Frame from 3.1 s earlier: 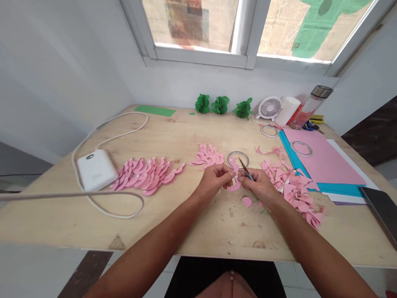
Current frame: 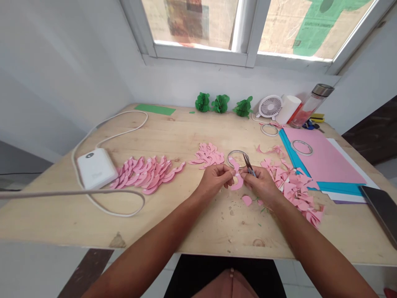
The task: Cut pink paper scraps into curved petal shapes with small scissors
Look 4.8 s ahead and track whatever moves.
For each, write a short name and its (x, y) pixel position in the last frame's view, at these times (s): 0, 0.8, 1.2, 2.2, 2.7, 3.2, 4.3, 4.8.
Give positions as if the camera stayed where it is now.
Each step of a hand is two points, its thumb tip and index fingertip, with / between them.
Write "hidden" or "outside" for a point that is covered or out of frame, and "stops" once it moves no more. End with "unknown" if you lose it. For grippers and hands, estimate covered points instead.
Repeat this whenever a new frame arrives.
curved pink paper cutout: (237, 175) (237, 176) (237, 175) (232, 172) (232, 170) (236, 164) (239, 162) (237, 161)
left hand: (237, 172)/(234, 179) (240, 176)/(235, 179) (239, 175)/(235, 179) (230, 167)/(227, 172) (231, 166)/(228, 171) (236, 172)/(234, 175) (235, 171)/(233, 172) (233, 172)/(232, 173)

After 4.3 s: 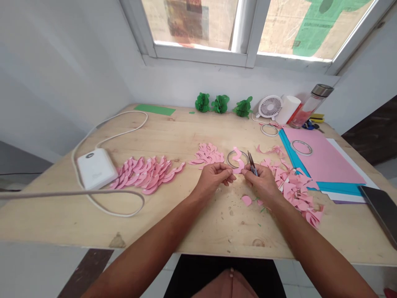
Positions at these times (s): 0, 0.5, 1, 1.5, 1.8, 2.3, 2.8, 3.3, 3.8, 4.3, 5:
small blue-handled scissors: (252, 166) (251, 166) (247, 171) (246, 172) (245, 173) (245, 172) (245, 172) (246, 172) (250, 167) stops
left hand: (235, 171)/(233, 172) (232, 172)/(231, 173) (234, 175)/(234, 177) (235, 176)/(235, 178) (234, 177)/(236, 178) (235, 178)/(236, 179) (233, 178)/(235, 180) (233, 179)/(234, 180) (233, 174)/(233, 175) (235, 174)/(234, 175) (237, 176)/(235, 179)

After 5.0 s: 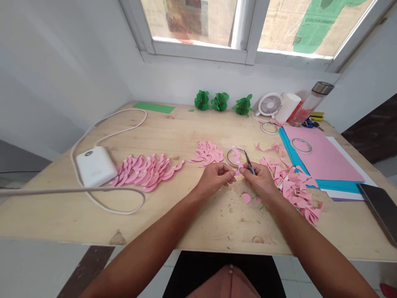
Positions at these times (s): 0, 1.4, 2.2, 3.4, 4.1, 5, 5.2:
small blue-handled scissors: (250, 165) (251, 164) (256, 163) (245, 172) stops
curved pink paper cutout: (238, 161) (238, 163) (240, 164) (229, 178) (231, 183) stops
left hand: (237, 174)/(234, 177) (238, 176)/(237, 175) (238, 169)/(239, 172) (234, 170)/(231, 167) (235, 169)/(234, 173) stops

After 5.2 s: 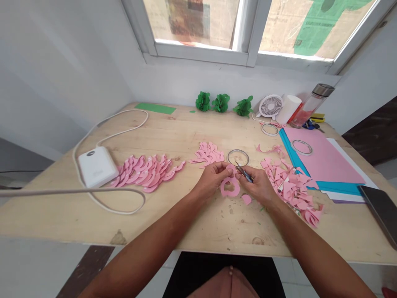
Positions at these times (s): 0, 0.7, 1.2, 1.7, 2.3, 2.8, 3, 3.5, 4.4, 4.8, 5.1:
small blue-handled scissors: (244, 174) (242, 172) (242, 172) (243, 172) (242, 172) (242, 172) (242, 173) (242, 176) (240, 178) (238, 178) (238, 180)
curved pink paper cutout: (230, 184) (223, 178) (223, 178) (226, 180) (224, 178) (224, 178) (224, 180) (226, 183) (229, 184) (226, 184) (224, 185)
left hand: (236, 170)/(233, 173) (231, 165)/(227, 157) (229, 166)/(235, 162) (231, 169)/(235, 161) (227, 167)/(233, 160) (226, 170)/(235, 165) (226, 170)/(234, 168) (233, 170)/(235, 169) (232, 176)/(235, 172) (229, 174)/(234, 171) (230, 172)/(233, 175)
right hand: (237, 175)/(240, 181) (239, 177)/(240, 180) (239, 177)/(240, 181) (239, 177)/(242, 181) (239, 177)/(241, 181) (239, 177)/(240, 181) (239, 177)/(240, 181) (237, 179)/(237, 182) (237, 182)/(239, 186) stops

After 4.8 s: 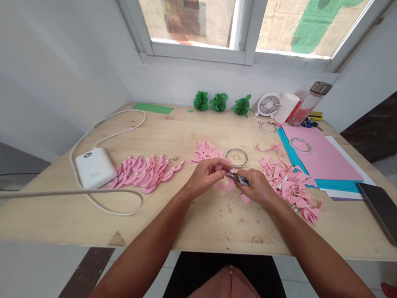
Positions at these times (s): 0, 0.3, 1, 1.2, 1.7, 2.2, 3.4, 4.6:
small blue-handled scissors: (236, 177) (236, 179) (235, 182) (234, 181) (241, 174) (246, 167) (241, 162) (241, 162)
curved pink paper cutout: (224, 183) (222, 184) (225, 186) (224, 184) (218, 174) (218, 174) (229, 184) (229, 183)
left hand: (227, 173)/(232, 171) (229, 171)/(231, 174) (227, 176)/(229, 179) (228, 172)/(227, 175) (226, 164)/(224, 169) (225, 162)/(224, 168) (235, 172)/(233, 175) (236, 171)/(233, 174)
right hand: (237, 183)/(239, 187) (238, 182)/(240, 186) (239, 184)/(240, 186) (239, 184)/(239, 186) (235, 179)/(242, 186) (247, 171)/(246, 168) (234, 175)/(235, 175) (236, 173)/(235, 175)

